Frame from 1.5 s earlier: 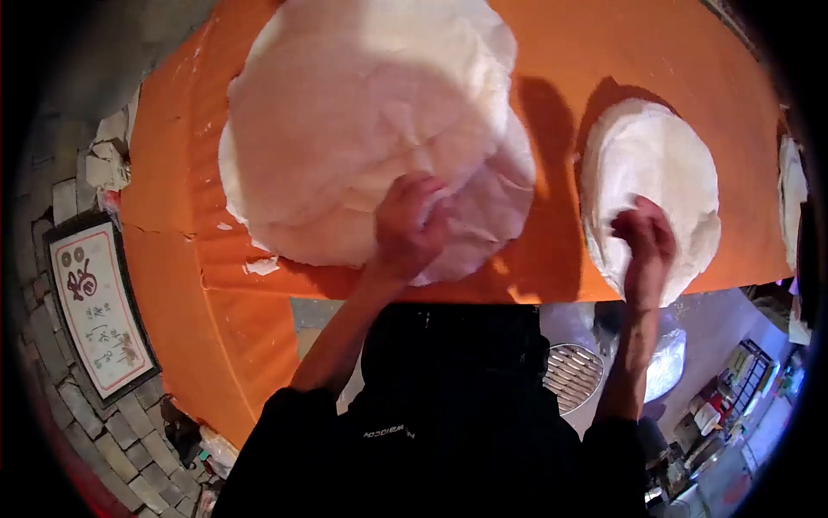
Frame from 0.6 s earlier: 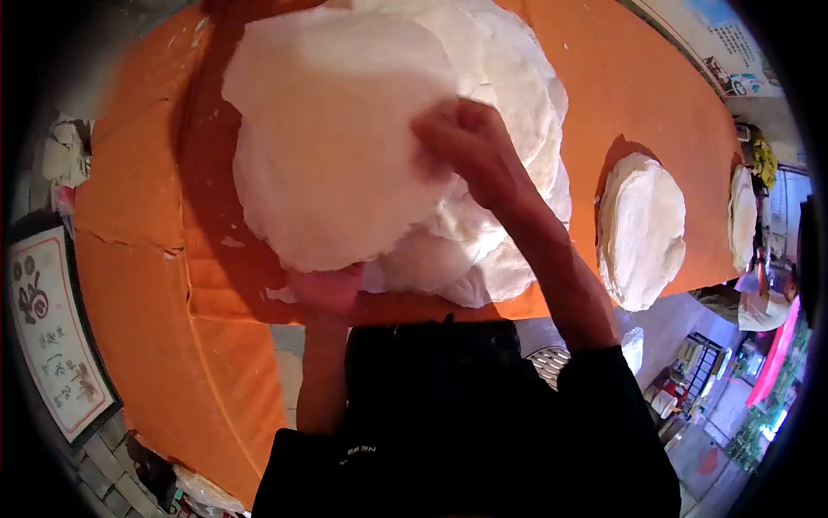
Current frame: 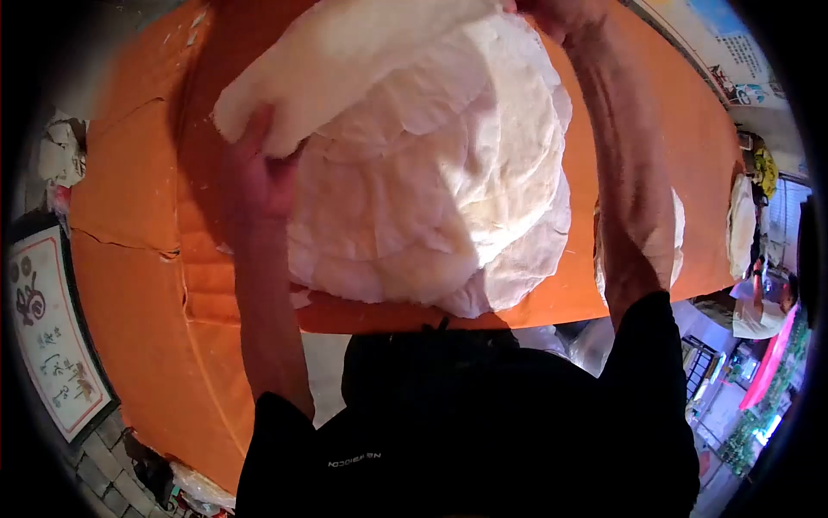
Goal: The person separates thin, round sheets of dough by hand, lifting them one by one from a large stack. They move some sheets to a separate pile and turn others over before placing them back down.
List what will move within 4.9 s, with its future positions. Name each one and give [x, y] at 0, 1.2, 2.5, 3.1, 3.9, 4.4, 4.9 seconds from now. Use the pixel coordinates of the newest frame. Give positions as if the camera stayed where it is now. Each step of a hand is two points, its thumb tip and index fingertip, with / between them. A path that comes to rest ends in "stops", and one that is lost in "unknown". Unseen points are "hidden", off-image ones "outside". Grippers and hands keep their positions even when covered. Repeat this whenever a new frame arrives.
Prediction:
round dough sheets with golden center: [356, 52] [368, 72] [358, 81] [333, 55] [342, 125] [350, 172] [351, 166]
left hand: [262, 105]/[259, 90] [340, 153]/[358, 154] [338, 131]/[342, 138] [309, 100]/[318, 100] unknown
right hand: outside [429, 1]/[440, 13] [421, 89]/[422, 101] [402, 83]/[398, 57] unknown

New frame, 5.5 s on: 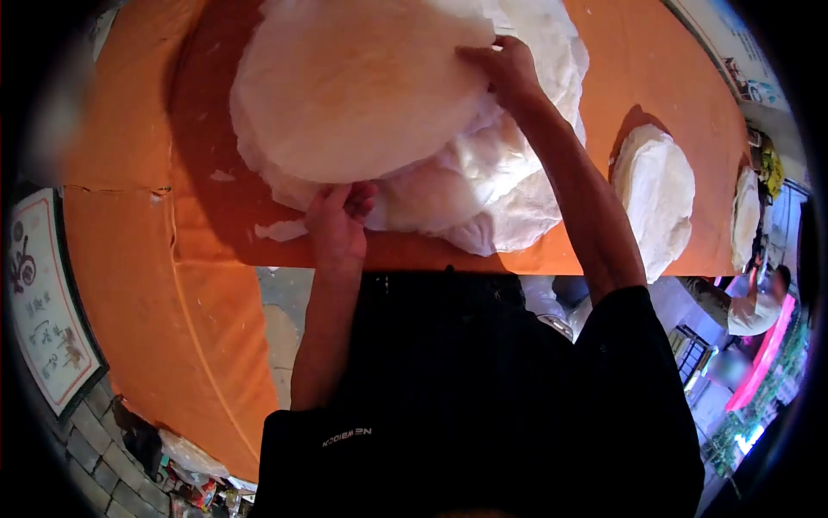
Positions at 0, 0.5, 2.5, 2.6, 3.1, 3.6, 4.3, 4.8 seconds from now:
round dough sheets with golden center: [362, 80] [344, 80] [699, 223] [678, 223] [656, 208] stops
thin round dough sheet: hidden hidden hidden hidden hidden [527, 104] [381, 60] [416, 62]
left hand: [343, 175]/[347, 173] [391, 187]/[401, 181] [691, 199]/[687, 181] [661, 211]/[656, 198] [633, 176]/[625, 160] [559, 193]/[552, 175] [415, 199]/[418, 194] [327, 108]/[376, 87]
right hand: [463, 44]/[466, 53] outside [720, 264]/[715, 256] [687, 267]/[682, 262] [676, 248]/[678, 248] [683, 221]/[682, 213] [480, 28]/[479, 41] [543, 64]/[542, 73]

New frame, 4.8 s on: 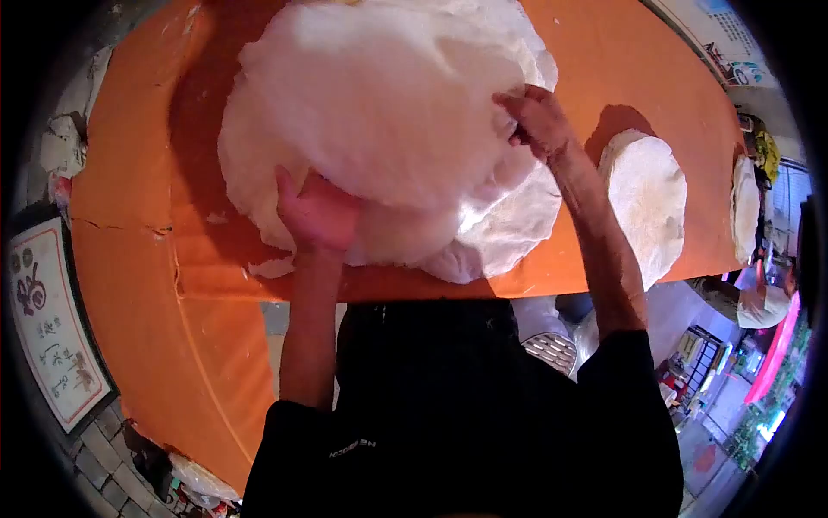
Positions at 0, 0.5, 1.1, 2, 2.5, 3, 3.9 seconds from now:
large stack of dough sheets: [401, 220] [401, 220] [401, 220] [401, 220] [407, 203] [468, 245] [449, 239]
thin round dough sheet: [375, 104] [422, 86] [409, 90] [395, 126] [395, 126] [395, 126] hidden
left hand: [291, 161]/[335, 136] [358, 134]/[357, 125] [349, 150]/[361, 144] [299, 245]/[314, 241] [328, 247]/[337, 237] [342, 242]/[336, 222] [349, 238]/[351, 215]
right hand: [495, 88]/[498, 97] [523, 68]/[525, 71] [482, 38]/[488, 48] [508, 255]/[499, 260] [469, 282]/[453, 280] [468, 289]/[458, 267] [460, 230]/[452, 211]

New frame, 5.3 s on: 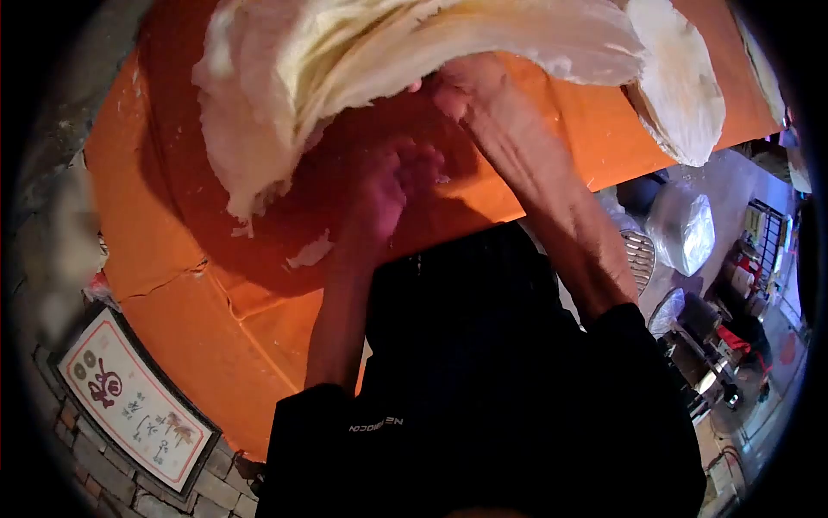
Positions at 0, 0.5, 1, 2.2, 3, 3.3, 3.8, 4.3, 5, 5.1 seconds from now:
large stack of dough sheets: [375, 45] [371, 70] [369, 55] [377, 33] [344, 78] stops
bunch of thin round dough sheets: hidden hidden hidden hidden [297, 6] [297, 6] [240, 4] [393, 48] outside outside
left hand: [391, 150]/[411, 139] [266, 30]/[279, 9] outside [367, 105]/[349, 82] [318, 133]/[302, 112] [286, 111]/[274, 97] [241, 123]/[265, 105] [279, 148]/[300, 131] [294, 140]/[325, 124] [288, 139]/[328, 118]
right hand: [391, 30]/[379, 31] [493, 218]/[492, 220] [310, 12]/outside [581, 63]/[547, 62] [348, 19]/[331, 0] [316, 20]/outside outside [429, 141]/[428, 98] outside [384, 74]/[367, 62]

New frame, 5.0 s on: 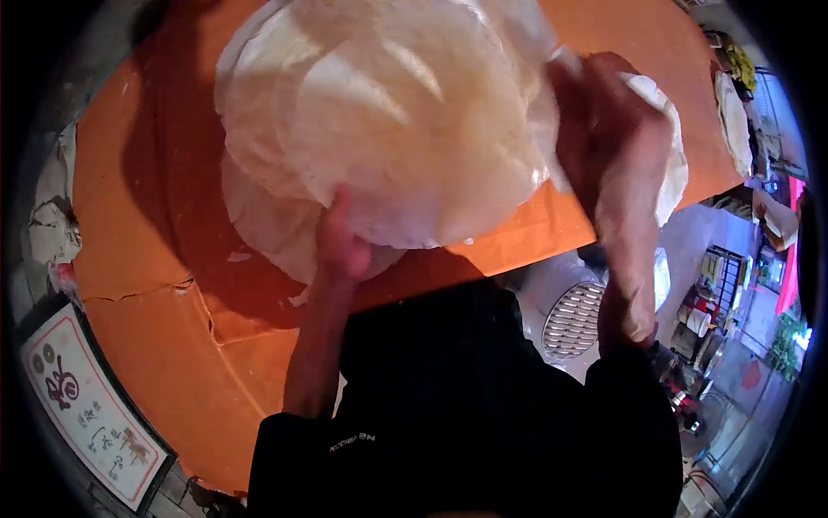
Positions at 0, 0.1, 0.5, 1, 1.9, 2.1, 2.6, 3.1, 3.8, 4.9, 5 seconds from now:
bunch of thin round dough sheets: [498, 65] [468, 62] [402, 120] [392, 75] [364, 122] [355, 104] [353, 89] [324, 91] [314, 97] stops
left hand: [338, 182]/[360, 170] [333, 179]/[365, 166] [323, 188]/[359, 165] [322, 182]/[354, 169] [348, 188]/[362, 182] [339, 173]/[358, 164] [313, 184]/[323, 179] [302, 160]/[315, 153] [281, 144]/[293, 129] [278, 139]/[292, 126] [277, 139]/[292, 126]
right hand: [563, 90]/[554, 66] [466, 158]/[454, 143] [401, 224]/[400, 219] [461, 142]/[448, 129] [416, 192]/[400, 168] [428, 148]/[420, 135] [405, 119]/[393, 111] [357, 122]/[353, 120] [324, 135]/[331, 120] [322, 143]/[332, 122] [321, 146]/[334, 123]

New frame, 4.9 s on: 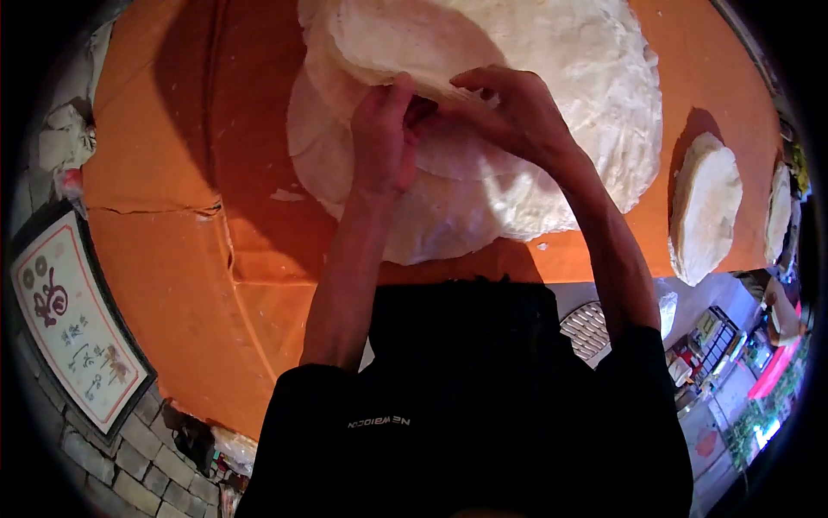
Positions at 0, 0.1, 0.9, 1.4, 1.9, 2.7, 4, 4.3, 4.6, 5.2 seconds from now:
bunch of thin round dough sheets: [420, 45] [422, 47] [637, 28] [540, 59] [461, 98] [679, 66] [395, 72] [410, 80] [654, 57] [425, 120]
left hand: [397, 80]/[415, 69] [396, 80]/[414, 70] [425, 125]/[447, 113] [406, 154]/[418, 143] [394, 178]/[425, 164] [361, 161]/[371, 153] [402, 109]/[404, 96] [454, 161]/[464, 147] [434, 194]/[440, 175] [446, 215]/[450, 203]
right hand: [453, 106]/[464, 83] [453, 109]/[466, 85] [701, 2]/[697, 2] [702, 58]/[678, 9] [446, 203]/[451, 190] [610, 90]/[599, 69] [425, 153]/[443, 108] [478, 168]/[497, 131] unknown

